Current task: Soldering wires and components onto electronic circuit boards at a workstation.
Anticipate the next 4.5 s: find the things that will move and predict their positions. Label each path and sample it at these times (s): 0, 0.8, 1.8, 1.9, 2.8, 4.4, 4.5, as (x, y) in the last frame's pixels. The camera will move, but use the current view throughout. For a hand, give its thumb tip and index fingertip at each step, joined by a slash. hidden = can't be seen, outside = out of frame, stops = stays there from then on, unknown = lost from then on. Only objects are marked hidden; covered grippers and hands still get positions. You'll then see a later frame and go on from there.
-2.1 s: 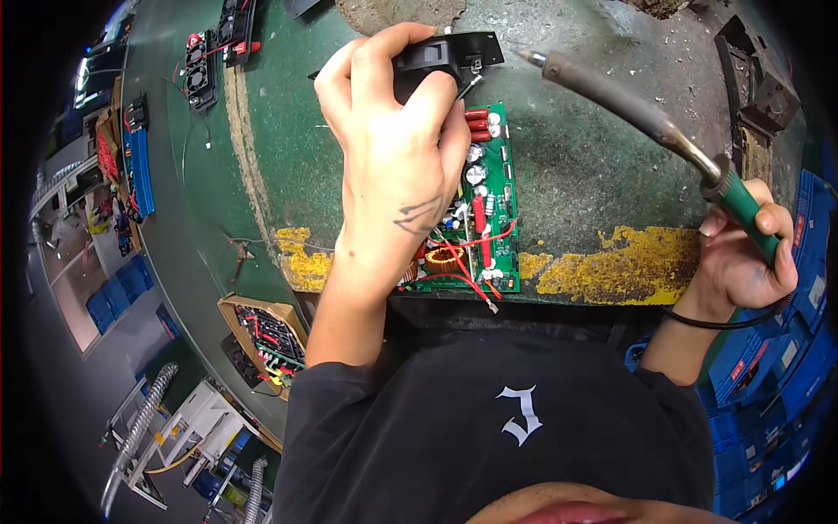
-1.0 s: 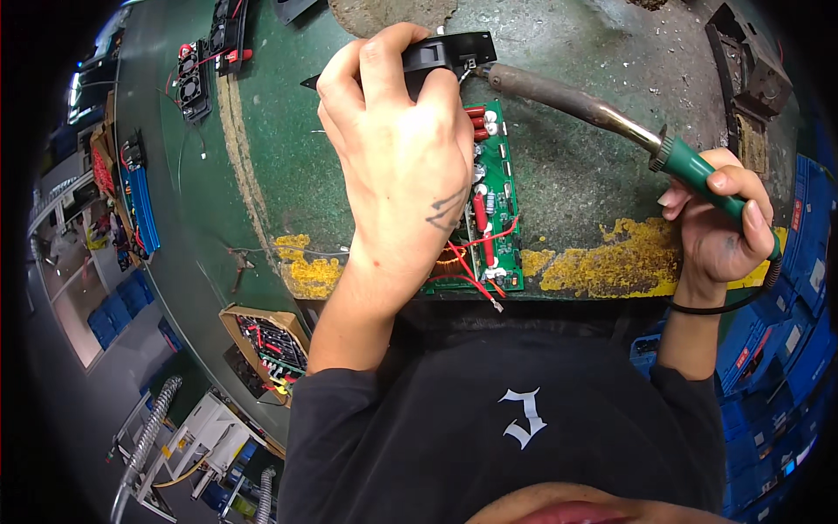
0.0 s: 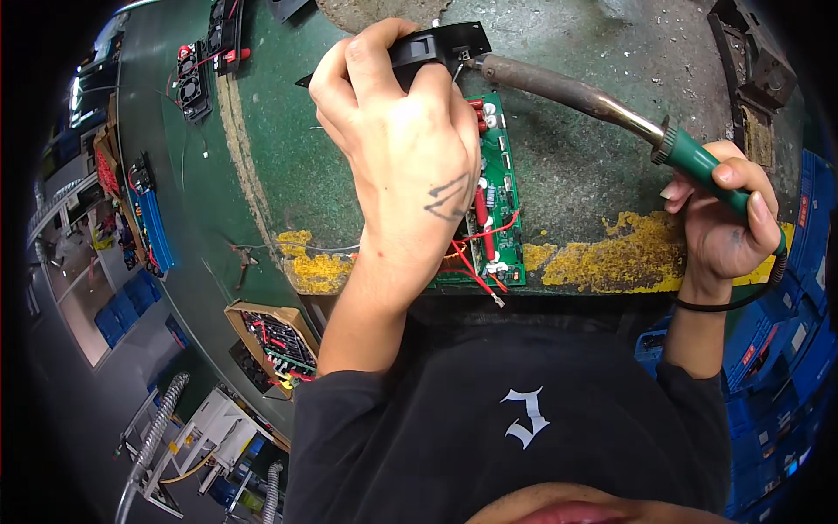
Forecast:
green-handled soldering iron: (644, 128) (644, 126) (642, 129) (642, 130) hidden (712, 165) (713, 165)
left hand: (449, 91)/(441, 84) (455, 95)/(448, 88) (472, 90)/(463, 87) (472, 90)/(464, 87) (470, 90)/(464, 83) (457, 91)/(446, 88) (458, 91)/(447, 87)

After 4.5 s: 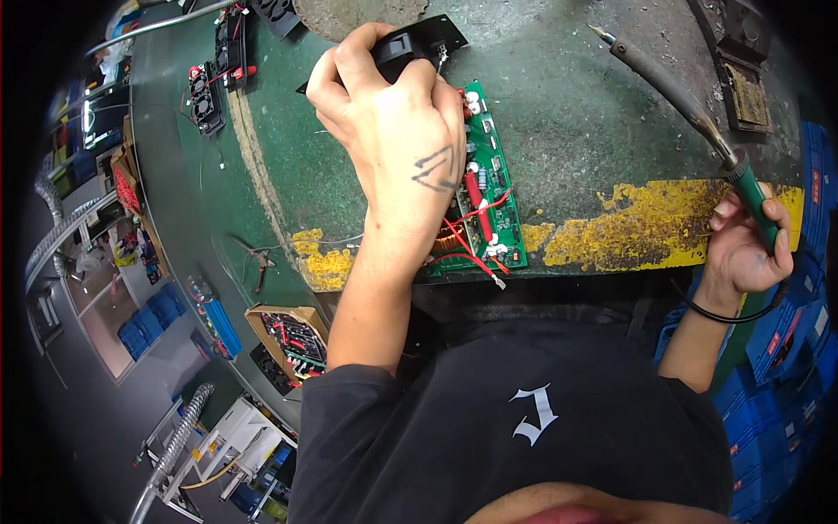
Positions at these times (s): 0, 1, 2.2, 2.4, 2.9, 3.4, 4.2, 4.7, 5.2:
green-handled soldering iron: (707, 131) (711, 131) (718, 134) (717, 128) (700, 103) (717, 105) (712, 77) (722, 91) (728, 89)
green circuit board with red wires: (474, 193) (474, 193) (474, 193) (474, 193) (474, 193) (358, 248) (190, 425) (183, 356) (254, 342)
black dual-fan panel: (397, 50) (398, 50) (389, 41) (359, 64) (226, 117) (284, 163) hidden hidden (246, 371)
left hand: (440, 85)/(430, 83) (437, 83)/(429, 80) (418, 85)/(406, 85) (382, 118)/(366, 114) (242, 211)/(246, 202) (312, 217)/(306, 212) (95, 398)/(93, 379) (161, 366)/(165, 363) (247, 373)/(249, 372)
right hand: (787, 243)/(769, 200) (788, 240)/(768, 198) (789, 237)/(770, 197) (787, 234)/(770, 194) (781, 209)/(763, 172) (786, 204)/(770, 169) (788, 178)/(770, 138) stops

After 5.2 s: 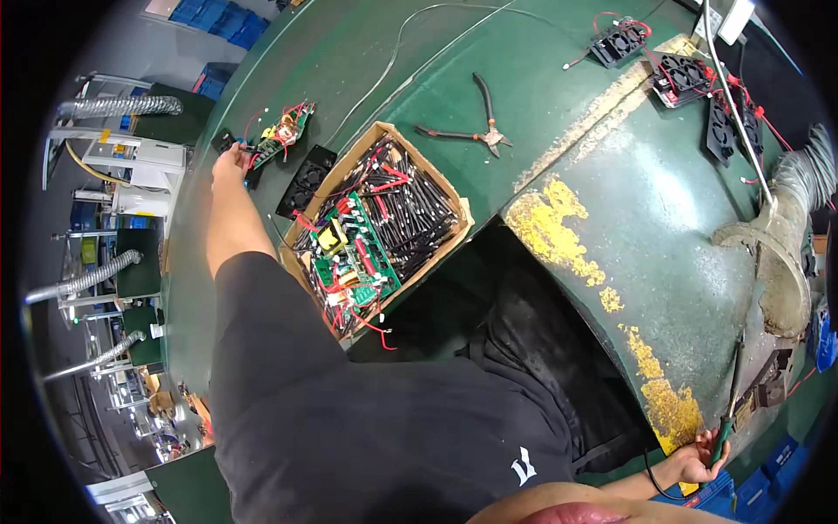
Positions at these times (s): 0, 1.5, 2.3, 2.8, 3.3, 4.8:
green circuit board with red wires: (281, 136) (456, 391) stops
black dual-fan panel: (229, 141) (225, 193) hidden hidden hidden hidden
green circuit board with red wires: (348, 255) (348, 255) (667, 390) (711, 307) (738, 293) (666, 323)
black dual-fan panel: (306, 182) (306, 182) (625, 96) (752, 212) (762, 198) (683, 214)
left hand: (228, 144)/(229, 146) (301, 208)/(291, 225) (499, 180)/(449, 163) (756, 223)/(731, 235) (750, 256)/(748, 227) (628, 230)/(606, 185)
right hand: (716, 457)/(726, 434) (712, 458)/(719, 436) (709, 461)/(715, 440) (708, 464)/(715, 441) (708, 466)/(715, 443) (707, 472)/(715, 450)

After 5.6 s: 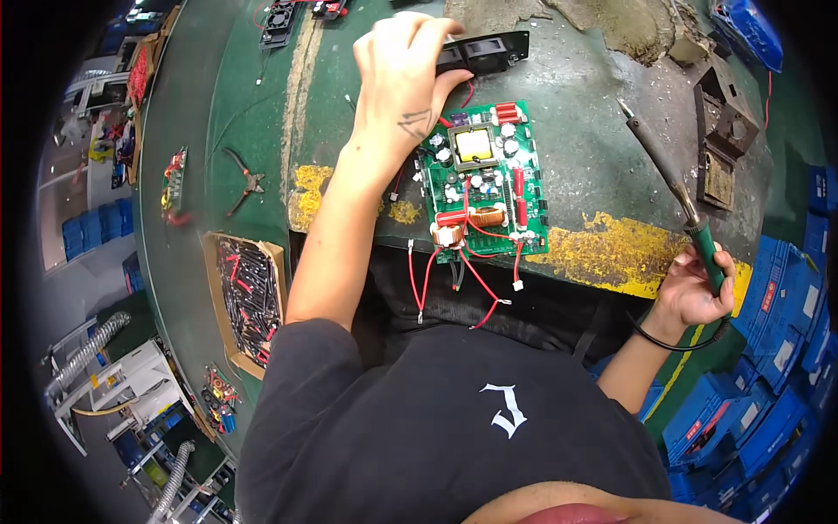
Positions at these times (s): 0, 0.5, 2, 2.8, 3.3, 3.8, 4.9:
green-handled soldering iron: (685, 199) (697, 197) (715, 199) (709, 198) (706, 192) (694, 209) (662, 138)
green circuit board with red wires: (174, 183) (170, 205) (224, 277) (244, 285) stops
silver solder wire: (178, 195) (178, 195) (178, 195) (178, 195) (219, 354) (204, 215) (499, 92)
left hand: (467, 71)/(463, 28) (187, 213)/(171, 218) (240, 318)/(197, 273) (222, 333)/(227, 337) (231, 358)/(234, 363) (173, 371)/(175, 377) (485, 90)/(481, 82)
right hand: (731, 285)/(719, 253) (738, 288)/(732, 255) (747, 283)/(739, 253) (744, 283)/(736, 256) (743, 278)/(737, 253) (731, 286)/(725, 258) (748, 214)/(718, 175)

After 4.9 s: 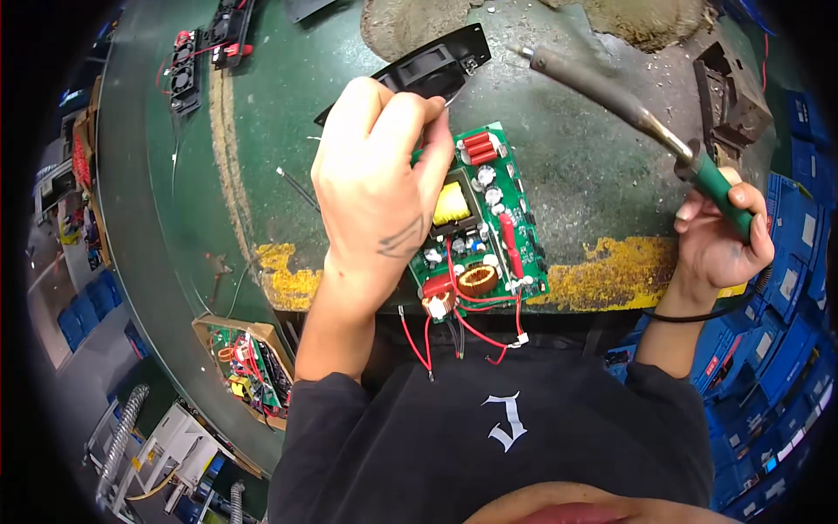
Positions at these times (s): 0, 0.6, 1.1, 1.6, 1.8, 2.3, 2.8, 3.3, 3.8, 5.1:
green-handled soldering iron: (665, 138) (634, 142) (632, 139) (631, 136) (636, 136) (634, 139) (632, 137) (647, 137) (655, 124) (677, 159)
black dual-fan panel: (416, 72) (416, 72) (416, 72) (416, 72) (416, 72) (416, 72) (416, 72) (416, 72) (416, 72) (425, 93)
silver solder wire: (453, 98) (466, 98) (466, 93) (463, 92) (466, 90) (463, 89) (464, 87) (405, 172) (385, 327) (385, 327)
left hand: (437, 122)/(429, 116) (447, 121)/(443, 116) (444, 115)/(444, 109) (447, 118)/(437, 122) (448, 115)/(442, 110) (450, 117)/(439, 121) (450, 109)/(444, 105) (386, 210)/(378, 192) (312, 212)/(304, 208) (463, 152)/(452, 143)
right hand: (764, 230)/(734, 190) (745, 206)/(707, 172) (745, 204)/(705, 170) (744, 203)/(706, 167) (746, 204)/(708, 169) (745, 206)/(707, 173) (744, 204)/(706, 171) (750, 210)/(715, 173) (753, 211)/(723, 168) (765, 270)/(745, 228)

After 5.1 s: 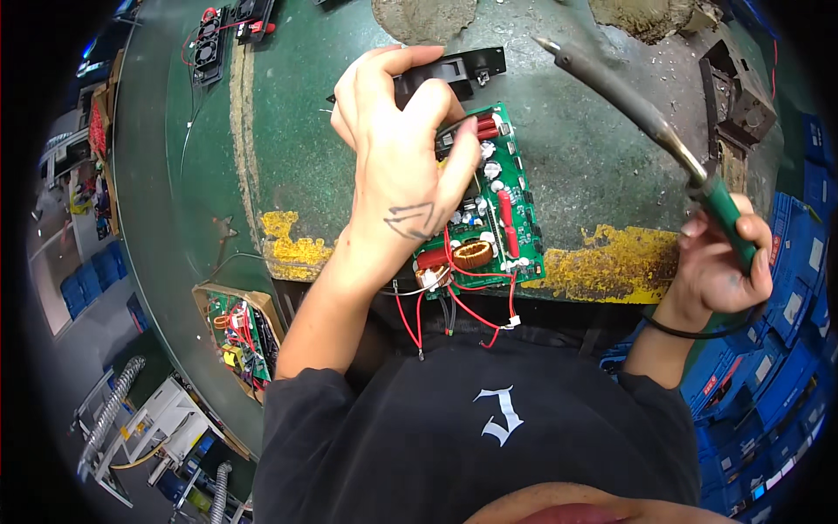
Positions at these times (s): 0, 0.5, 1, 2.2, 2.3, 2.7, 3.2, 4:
green-handled soldering iron: (677, 148) (656, 175) (639, 175) (628, 161) (628, 161) (626, 164) (630, 164) (660, 183)
black dual-fan panel: (432, 75) (435, 81) (435, 87) (434, 80) (434, 79) (436, 84) (430, 83) (452, 67)
left hand: (464, 129)/(454, 118) (469, 119)/(457, 113) (473, 111)/(460, 109) (474, 110)/(463, 105) (473, 110)/(461, 102) (480, 111)/(464, 107) (481, 108)/(464, 104) (472, 108)/(453, 102)
right hand: (768, 264)/(746, 218) (751, 266)/(721, 231) (740, 250)/(705, 220) (732, 235)/(694, 204) (732, 235)/(694, 204) (730, 234)/(692, 207) (733, 238)/(696, 208) (746, 269)/(719, 231)

